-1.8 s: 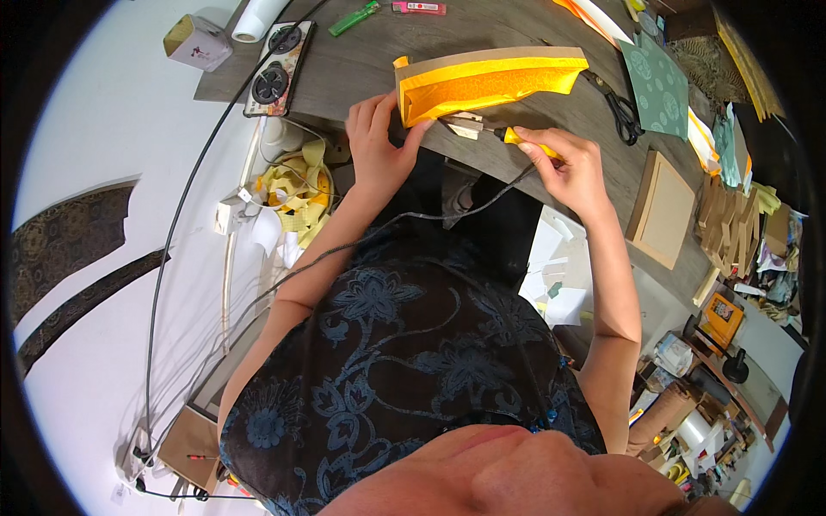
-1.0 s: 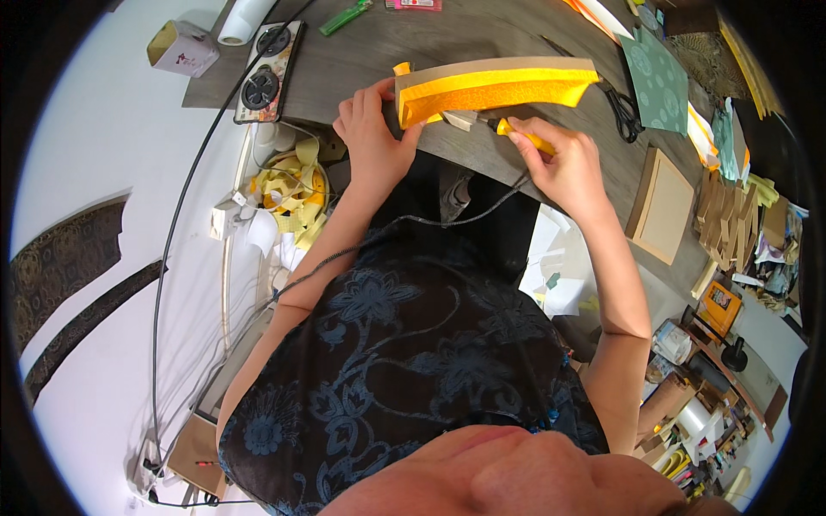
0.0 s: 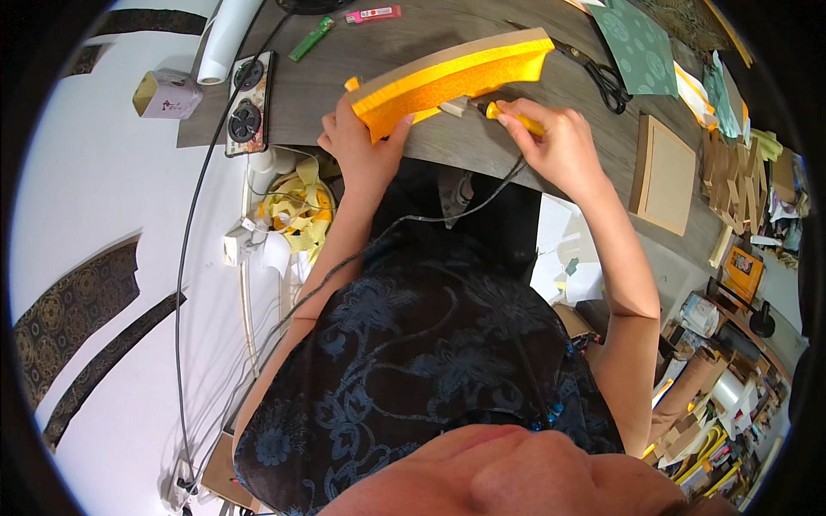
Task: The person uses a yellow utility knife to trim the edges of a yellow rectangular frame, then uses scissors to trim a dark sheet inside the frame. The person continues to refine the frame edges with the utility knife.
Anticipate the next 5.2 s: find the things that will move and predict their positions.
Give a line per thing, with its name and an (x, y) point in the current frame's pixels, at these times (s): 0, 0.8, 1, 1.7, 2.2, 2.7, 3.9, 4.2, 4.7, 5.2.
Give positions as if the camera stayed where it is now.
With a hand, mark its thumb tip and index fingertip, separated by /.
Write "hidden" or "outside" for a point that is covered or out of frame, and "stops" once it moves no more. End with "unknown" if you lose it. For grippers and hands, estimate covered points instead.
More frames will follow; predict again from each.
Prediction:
yellow fabric-covered rectangular frame: (449, 80) (435, 77) (422, 76) (400, 88) (413, 96) (440, 100) (394, 99) stops
yellow-handled corded tool with metal tip: (489, 110) (505, 126) (535, 151) (512, 108) (491, 106) (476, 100) (481, 99) (479, 110) (463, 118) (467, 131)
left hand: (408, 122)/(359, 91) (422, 83)/(434, 49) (478, 94)/(482, 67) (438, 67)/(436, 56) (438, 70)/(444, 53) (440, 68)/(455, 57) (416, 74)/(421, 62) (430, 70)/(430, 62) (438, 66)/(433, 55) (432, 70)/(427, 54)
right hand: (505, 124)/(508, 114) (521, 134)/(520, 124) (550, 160)/(549, 151) (525, 115)/(528, 113) (499, 116)/(506, 114) (481, 111)/(489, 109) (489, 108)/(497, 109) (484, 124)/(489, 122) (471, 127)/(478, 125) (473, 139)/(482, 135)

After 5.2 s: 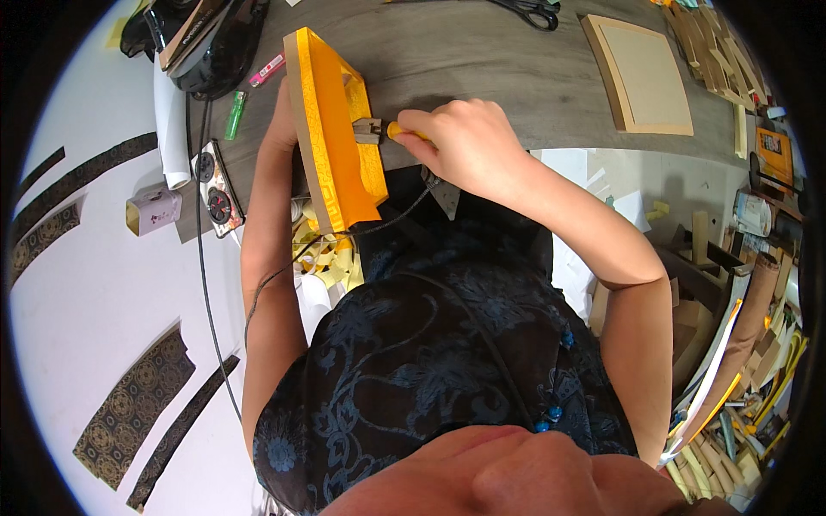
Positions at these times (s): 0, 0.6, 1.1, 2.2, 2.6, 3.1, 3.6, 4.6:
yellow fabric-covered rectangular frame: (333, 130) (336, 129) (343, 121) (342, 129) (344, 129) (340, 119) (385, 114) (386, 117)
yellow-handled corded tool with metal tip: (392, 130) (400, 89) (446, 99) (450, 141) (453, 138) (493, 136) (476, 138) (463, 132)
left hand: (346, 86)/(339, 73) (345, 100)/(336, 80) (325, 184)/(303, 146) (358, 195)/(366, 193) (371, 197)/(368, 197) (367, 200)/(354, 198) (359, 193)/(343, 193) (355, 190)/(339, 194)
right hand: (400, 135)/(410, 127) (410, 94)/(419, 87) (464, 104)/(473, 103) (462, 144)/(466, 136) (466, 142)/(468, 133) (505, 140)/(509, 132) (488, 144)/(490, 133) (473, 143)/(482, 142)

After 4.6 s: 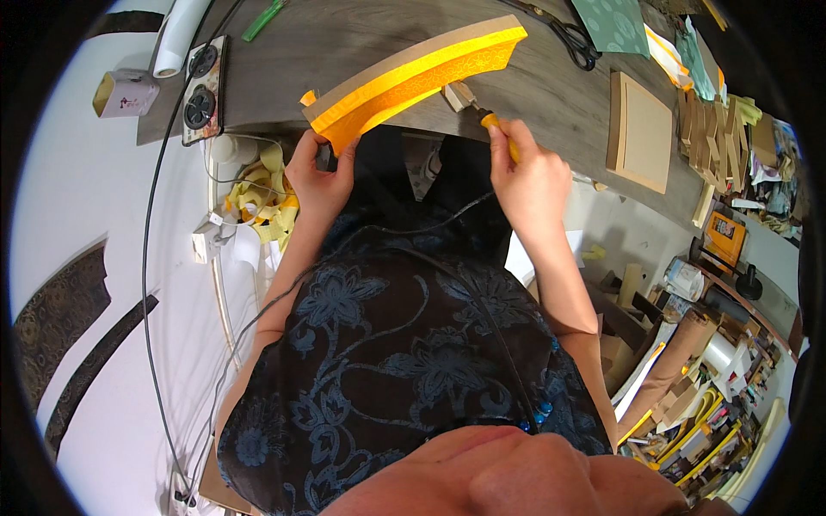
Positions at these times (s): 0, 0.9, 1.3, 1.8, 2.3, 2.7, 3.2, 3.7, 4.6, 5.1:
yellow fabric-covered rectangular frame: (413, 80) (415, 68) (415, 63) (435, 15) (441, 27) (432, 31) (449, 45) (449, 41) (459, 49) (463, 53)
yellow-handled corded tool with metal tip: (488, 119) (470, 102) (465, 95) (492, 134) (456, 128) (448, 130) (437, 115) (432, 108) (453, 89) (444, 100)
left hand: (352, 138)/(334, 137) (371, 144)/(354, 144) (372, 142)/(356, 143) (358, 66)/(344, 44) (377, 64)/(360, 18) (377, 108)/(362, 89) (378, 109)/(367, 97) (380, 107)/(369, 91) (372, 100)/(362, 83) (373, 100)/(363, 83)
right hand: (495, 132)/(501, 134) (470, 121)/(475, 113) (467, 119)/(471, 109) (506, 151)/(507, 142) (469, 143)/(469, 130) (462, 147)/(458, 133) (450, 131)/(448, 119) (442, 122)/(446, 114) (463, 92)/(476, 87) (454, 104)/(467, 102)

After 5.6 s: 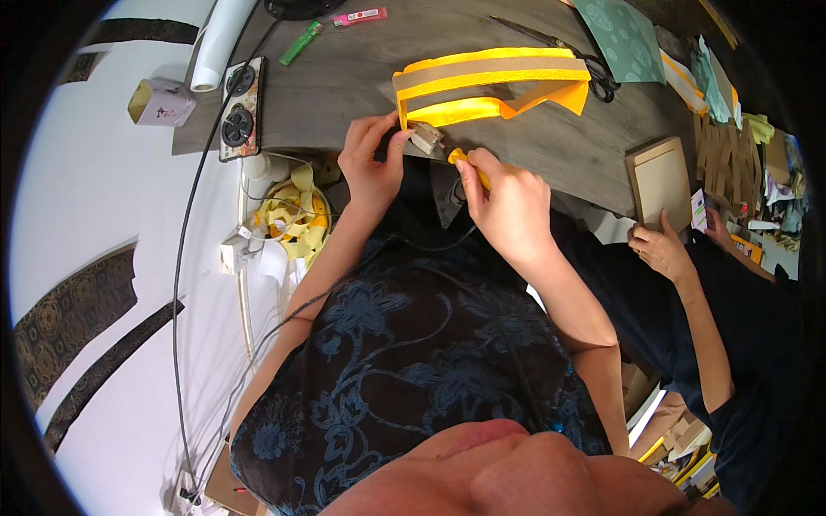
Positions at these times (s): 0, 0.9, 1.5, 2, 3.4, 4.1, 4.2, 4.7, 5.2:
yellow-handled corded tool with metal tip: (454, 155) (494, 141) (501, 135) (520, 155) (463, 150) (463, 144) (462, 145) (471, 151) (460, 148)
left hand: (405, 133)/(396, 116) (413, 130)/(400, 128) (413, 132)/(396, 124) (457, 159)/(453, 129) (407, 134)/(394, 115) (408, 131)/(397, 118) (408, 130)/(396, 119) (416, 137)/(403, 123) (412, 137)/(398, 125)
right hand: (460, 167)/(472, 167) (499, 148)/(516, 151) (506, 142)/(523, 147) (527, 163)/(536, 166) (472, 165)/(480, 166) (467, 162)/(476, 163) (472, 160)/(481, 161) (476, 168)/(484, 168) (472, 165)/(480, 161)

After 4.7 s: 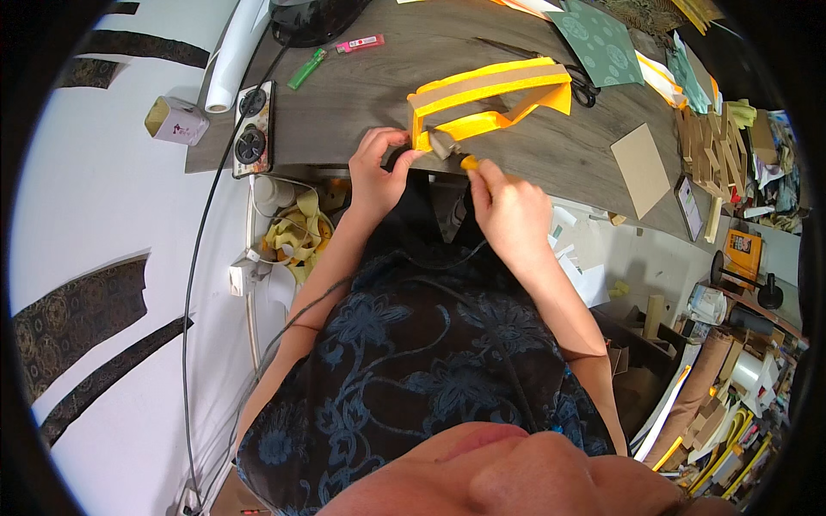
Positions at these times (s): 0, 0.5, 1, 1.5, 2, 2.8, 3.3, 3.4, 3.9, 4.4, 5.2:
yellow fabric-covered rectangular frame: (488, 101) (480, 104) (445, 107) (449, 104) (468, 107) (426, 120) (435, 131) (438, 132) (449, 139) stops
yellow-handled corded tool with metal tip: (467, 161) (458, 159) (536, 213) (510, 180) (551, 176) (541, 161) (525, 146) (525, 146) (510, 144) (502, 138) (518, 140)
left hand: (416, 153)/(404, 141) (413, 153)/(400, 142) (407, 161)/(393, 156) (413, 167)/(395, 146) (397, 102)/(400, 73) (480, 116)/(474, 99) (463, 112)/(459, 102) (459, 114)/(461, 100) (468, 118)/(474, 99) (470, 107)/(462, 100) (461, 120)/(466, 99)
right hand: (473, 177)/(481, 176) (469, 174)/(477, 170) (537, 224)/(530, 222) (513, 191)/(517, 193) (556, 184)/(564, 189) (547, 170)/(556, 173) (531, 153)/(545, 158) (530, 153)/(542, 157) (511, 156)/(520, 155) (502, 150)/(515, 151) (522, 148)/(530, 152)

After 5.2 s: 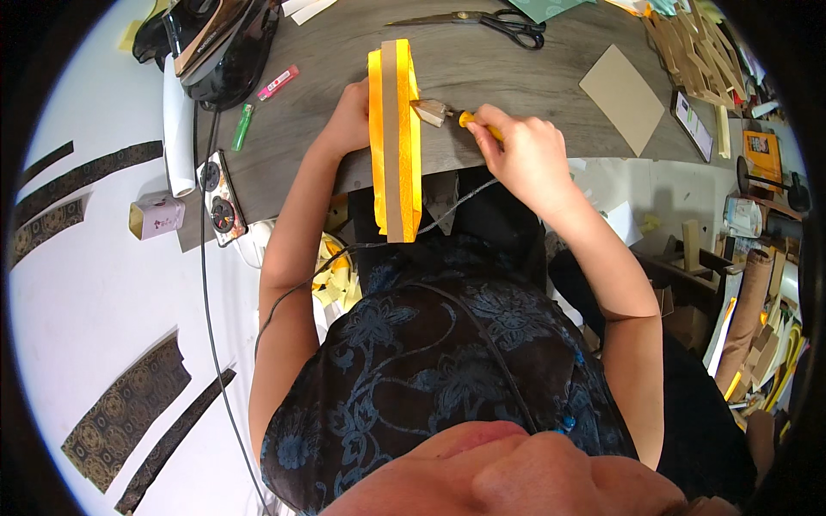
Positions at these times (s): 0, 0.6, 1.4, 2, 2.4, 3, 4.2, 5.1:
yellow fabric-covered rectangular frame: (395, 139) (386, 138) (385, 139) (384, 139) (386, 134) (388, 130) (387, 124) (374, 106)
yellow-handled corded tool with metal tip: (463, 119) (439, 119) (440, 139) (440, 144) (442, 179) (454, 130) (448, 121) (407, 174)
left hand: (406, 115)/(403, 91) (401, 113)/(404, 92) (410, 93)/(410, 87) (410, 96)/(410, 89) (410, 95)/(410, 87) (413, 93)/(411, 88) (416, 210)/(378, 204) (361, 182)/(353, 184)
right hand: (470, 126)/(482, 125) (456, 134)/(457, 127) (452, 145)/(454, 138) (452, 153)/(458, 147) (454, 182)/(461, 175) (465, 136)/(473, 130) (457, 130)/(466, 120) (419, 183)/(424, 180)

